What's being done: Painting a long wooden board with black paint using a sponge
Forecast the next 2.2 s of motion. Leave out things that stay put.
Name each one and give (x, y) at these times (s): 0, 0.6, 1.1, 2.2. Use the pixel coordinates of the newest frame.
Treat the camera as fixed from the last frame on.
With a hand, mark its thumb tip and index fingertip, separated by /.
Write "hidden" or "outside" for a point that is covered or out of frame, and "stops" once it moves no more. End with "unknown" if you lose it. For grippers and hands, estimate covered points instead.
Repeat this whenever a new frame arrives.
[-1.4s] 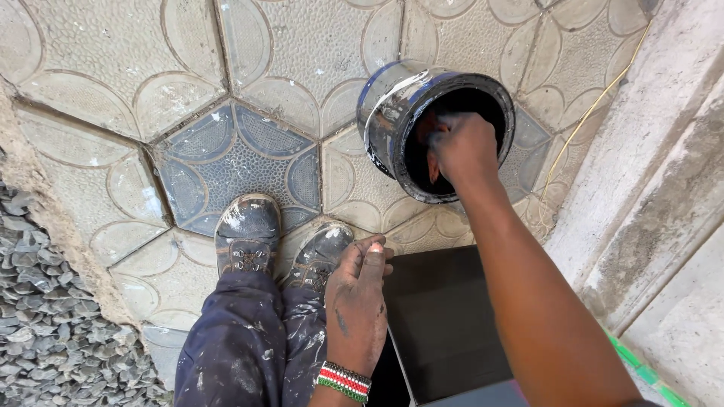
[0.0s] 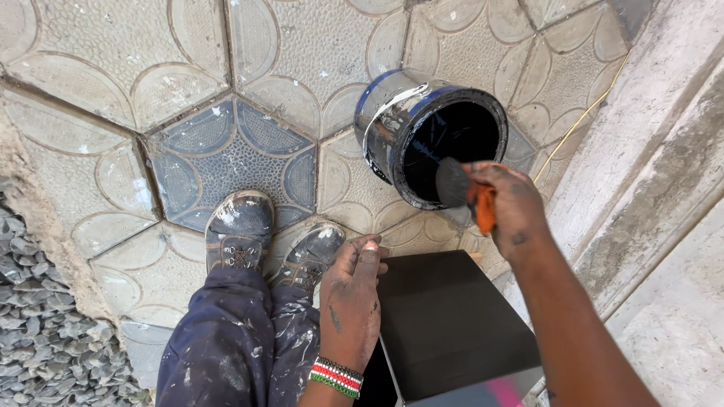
orange sponge soaked with black paint: (465, 190) (430, 150) (444, 160) (481, 347)
left hand: (368, 245)/(383, 240) (366, 242)/(381, 237) (364, 241)/(378, 236) (378, 269)/(385, 266)
right hand: (475, 179)/(465, 174) (437, 141)/(435, 135) (454, 145)/(449, 138) (461, 329)/(469, 326)

